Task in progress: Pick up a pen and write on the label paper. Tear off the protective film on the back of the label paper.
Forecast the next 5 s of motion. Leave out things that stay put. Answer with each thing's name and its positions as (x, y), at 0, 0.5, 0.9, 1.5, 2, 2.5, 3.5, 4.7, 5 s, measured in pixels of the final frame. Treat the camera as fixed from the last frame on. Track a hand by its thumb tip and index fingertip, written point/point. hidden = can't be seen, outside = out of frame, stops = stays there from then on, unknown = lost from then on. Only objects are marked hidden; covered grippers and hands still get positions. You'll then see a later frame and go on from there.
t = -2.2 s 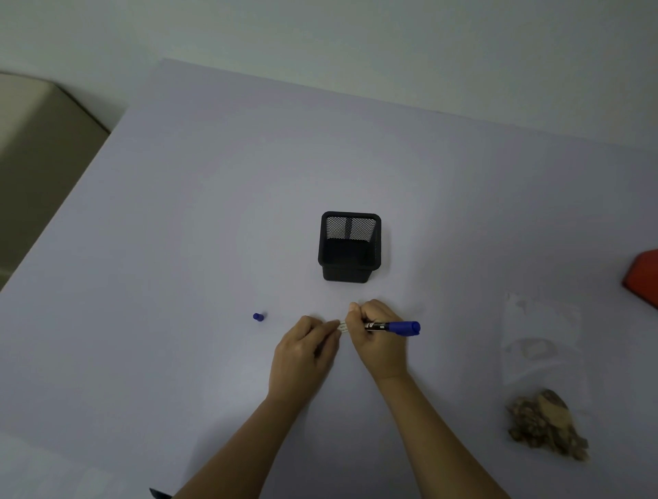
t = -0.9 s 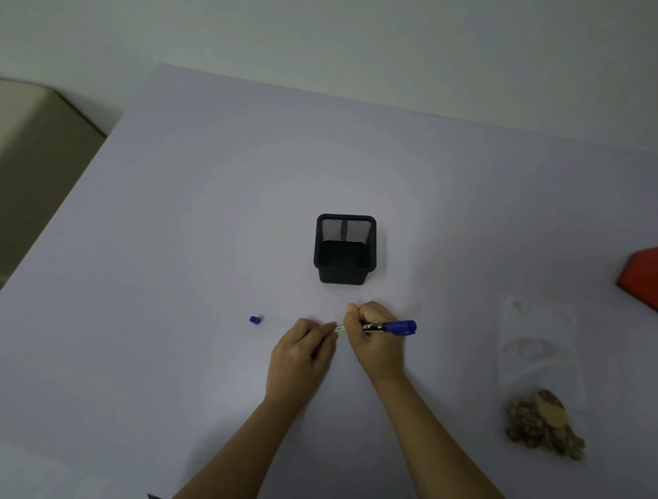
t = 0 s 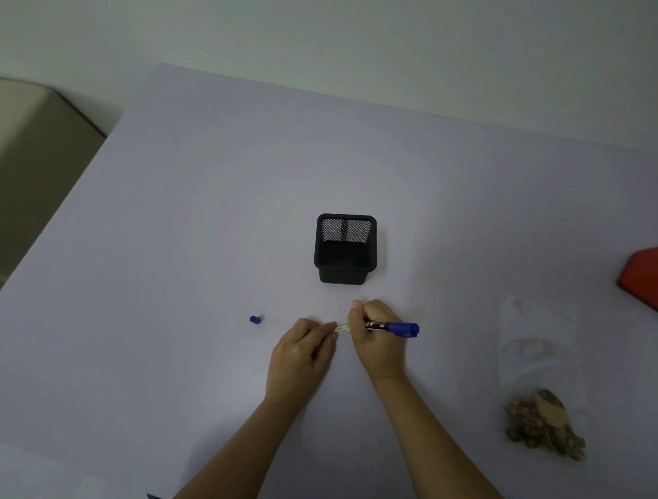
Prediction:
blue marker pen: (387, 327) (443, 331) (456, 336) (514, 374) (657, 437) outside (545, 354) (346, 241) (356, 237)
small blue pen cap: (255, 319) (255, 319) (255, 319) (278, 317) (413, 427) (477, 492) (393, 356) hidden hidden
left hand: (333, 333)/(332, 324) (334, 332)/(332, 322) (319, 328)/(316, 312) (270, 319)/(281, 307) (378, 389)/(413, 396) (424, 435)/(471, 448) (367, 327)/(395, 345) (319, 249)/(324, 233) (288, 276)/(293, 271)
right hand: (357, 304)/(360, 328) (402, 298)/(392, 325) (457, 310)/(413, 330) (485, 323)/(456, 351) (649, 358)/(581, 397) outside/(641, 441) (487, 311)/(483, 336) (346, 222)/(353, 212) (403, 261)/(403, 252)

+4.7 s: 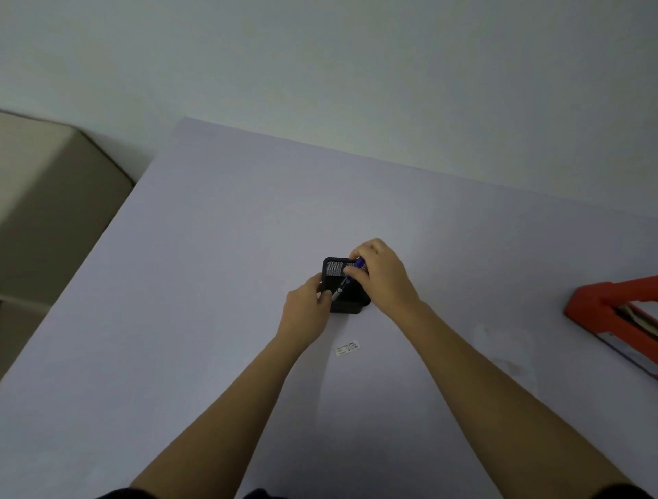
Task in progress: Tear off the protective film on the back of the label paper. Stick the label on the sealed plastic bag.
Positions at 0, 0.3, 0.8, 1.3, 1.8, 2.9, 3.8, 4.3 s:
small white printed label: (347, 349) (347, 349) (348, 348) (357, 335) (375, 360) (384, 414) (292, 344) (354, 351)
white label backing strip: hidden hidden hidden hidden hidden (372, 428) (339, 350) hidden
left hand: (326, 288)/(328, 274) (300, 309)/(304, 305) (337, 350)/(335, 346) (345, 335)/(346, 321) (355, 365)/(355, 346) (381, 385)/(389, 389) (271, 345)/(278, 348) (340, 349)/(346, 354)
right hand: (346, 266)/(352, 257) (391, 297)/(391, 289) (354, 347)/(354, 340) (369, 331)/(371, 325) (390, 355)/(393, 352) (392, 416)/(387, 382) (345, 349)/(350, 343) (403, 354)/(403, 342)

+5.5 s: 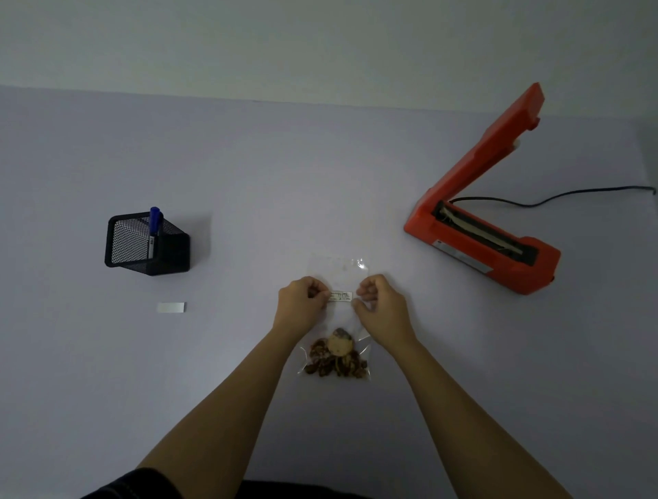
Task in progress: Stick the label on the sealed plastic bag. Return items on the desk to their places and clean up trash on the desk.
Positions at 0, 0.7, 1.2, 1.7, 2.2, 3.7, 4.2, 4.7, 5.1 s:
small white printed label: (340, 296) (339, 297) (339, 298) (340, 297) (340, 298) (332, 276) (315, 146) (322, 137) (321, 137)
clear plastic bag of dried brown pieces: (337, 324) (337, 324) (337, 324) (337, 324) (337, 324) (328, 304) (312, 171) (318, 161) (318, 160)
left hand: (327, 291)/(328, 293) (321, 293)/(321, 286) (322, 318)/(330, 298) (323, 332)/(332, 300) (324, 323)/(326, 292) (307, 333)/(284, 297) (292, 190)/(269, 164) (300, 173)/(282, 154) (261, 166)/(238, 137)
right hand: (355, 299)/(361, 288) (354, 294)/(360, 284) (353, 303)/(353, 296) (348, 315)/(350, 293) (347, 313)/(355, 293) (331, 344)/(361, 303) (320, 198)/(342, 165) (325, 179)/(344, 156) (311, 197)/(323, 172)

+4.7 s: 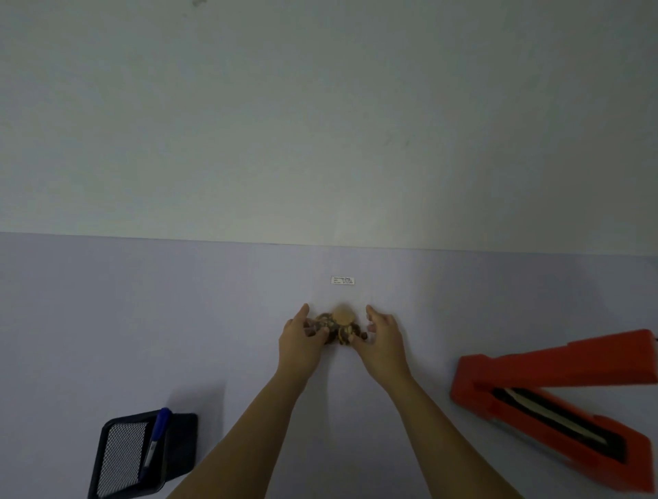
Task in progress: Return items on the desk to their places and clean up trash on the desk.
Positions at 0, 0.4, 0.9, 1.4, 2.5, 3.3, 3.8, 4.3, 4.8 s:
blue marker pen: (154, 440) (154, 440) (154, 440) (276, 266) (294, 230) (285, 240) stops
black mesh pen holder: (142, 453) (142, 453) (151, 442) (267, 279) (284, 246) stops
left hand: (324, 329)/(302, 303) (290, 348)/(264, 311) (181, 444)/(125, 397) (289, 282)/(247, 246) (306, 245)/(260, 223) outside outside outside outside
right hand: (351, 335)/(369, 305) (342, 367)/(352, 333) (299, 436)/(322, 388) (308, 425)/(337, 382) (311, 426)/(341, 382) outside outside/(243, 489) outside outside

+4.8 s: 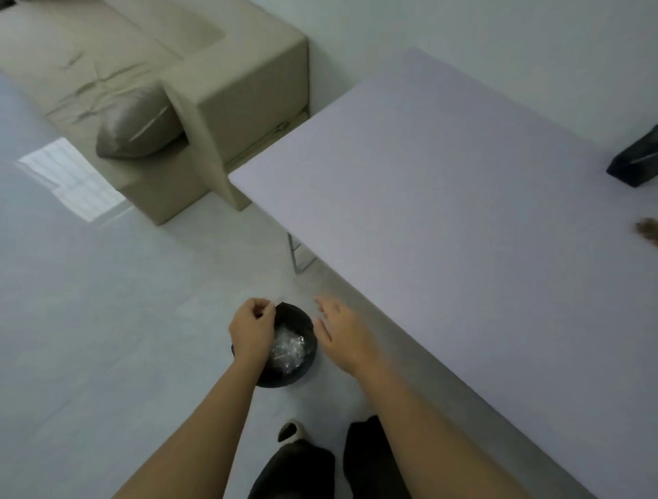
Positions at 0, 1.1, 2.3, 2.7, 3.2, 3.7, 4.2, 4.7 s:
left hand: (273, 300)/(273, 305) (273, 350)/(273, 354) (318, 234)/(319, 247) outside/(649, 263) outside outside outside outside
right hand: (315, 316)/(314, 298) (314, 342)/(317, 338) (396, 267)/(412, 265) outside outside outside outside outside

